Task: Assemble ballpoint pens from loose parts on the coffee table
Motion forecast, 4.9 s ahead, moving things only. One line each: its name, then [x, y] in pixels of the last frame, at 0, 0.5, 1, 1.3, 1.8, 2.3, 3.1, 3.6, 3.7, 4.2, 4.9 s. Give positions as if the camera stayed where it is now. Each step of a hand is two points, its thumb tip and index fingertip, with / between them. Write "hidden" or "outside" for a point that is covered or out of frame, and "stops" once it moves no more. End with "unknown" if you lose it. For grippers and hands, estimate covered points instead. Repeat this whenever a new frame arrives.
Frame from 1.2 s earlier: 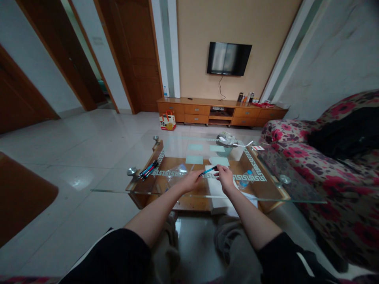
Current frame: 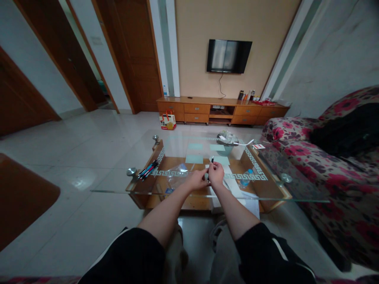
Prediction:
blue ballpoint pen with black grip: [210, 168] [233, 166] [237, 171] [238, 171] [238, 171] [239, 172] stops
red pen barrel with black grip: hidden hidden hidden hidden [151, 168] [162, 169] [206, 171] [204, 172] [203, 172] [199, 173] [200, 174]
left hand: [210, 184]/[210, 171] [176, 171]/[177, 165] [152, 171]/[150, 169] [151, 171]/[151, 169] [151, 169]/[153, 166] [158, 174]/[164, 170] [204, 174]/[204, 172] [208, 174]/[203, 173] [206, 175]/[201, 171] [200, 176]/[195, 174] [198, 176]/[198, 175]
right hand: [212, 163]/[212, 164] [234, 171]/[233, 165] [240, 174]/[239, 172] [240, 172]/[242, 170] [241, 171]/[242, 167] [235, 174]/[235, 169] [222, 170]/[220, 166] [211, 165]/[208, 169] [209, 166]/[206, 170] [208, 170]/[207, 178] [206, 171]/[206, 180]

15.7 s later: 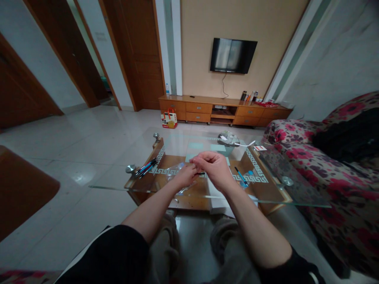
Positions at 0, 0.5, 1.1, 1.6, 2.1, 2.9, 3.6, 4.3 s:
small black pen tip piece: hidden hidden hidden hidden [212, 170] [227, 171] [222, 174] [221, 175]
left hand: [198, 176]/[201, 173] [198, 179]/[198, 177] [198, 178]/[197, 177] [199, 178]/[198, 180] [197, 177]/[194, 178] stops
right hand: [195, 157]/[197, 162] [203, 171]/[204, 173] [204, 175]/[205, 181] [204, 176]/[204, 178] [209, 170]/[208, 169] [226, 174]/[225, 169] [223, 176]/[220, 172] [222, 178]/[220, 172]

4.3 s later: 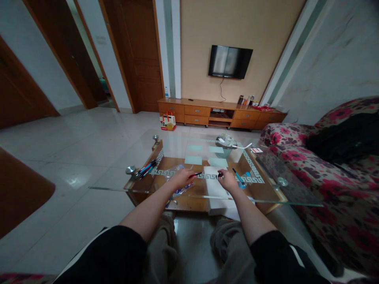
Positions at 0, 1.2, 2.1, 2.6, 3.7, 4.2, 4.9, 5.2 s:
left hand: [195, 177]/[193, 179] [198, 179]/[196, 180] [196, 178]/[195, 179] [196, 178]/[194, 179] [196, 177]/[194, 179] [196, 178]/[194, 179] [196, 176]/[197, 175] [195, 176]/[200, 171]
right hand: [221, 178]/[218, 173] [202, 178]/[203, 182] [202, 178]/[204, 177] [203, 175]/[205, 179] [203, 178]/[204, 173] [204, 178]/[205, 176] [205, 175]/[206, 173] [206, 170]/[207, 171]

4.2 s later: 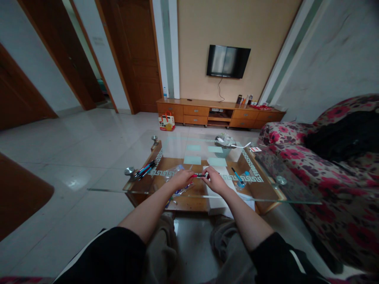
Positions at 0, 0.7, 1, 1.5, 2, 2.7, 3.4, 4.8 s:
small black pen tip piece: [218, 174] [218, 174] [218, 174] [218, 174] [218, 174] [217, 174] [217, 174] [205, 169]
left hand: [195, 178]/[193, 179] [196, 176]/[196, 175] [194, 176]/[199, 171] [195, 176]/[197, 174] stops
right hand: [203, 178]/[204, 176] [204, 175]/[205, 173] [205, 170]/[206, 171] [209, 167]/[209, 168] [218, 166]/[219, 165] [215, 174]/[215, 173] [215, 174]/[215, 171] [205, 172]/[201, 166]

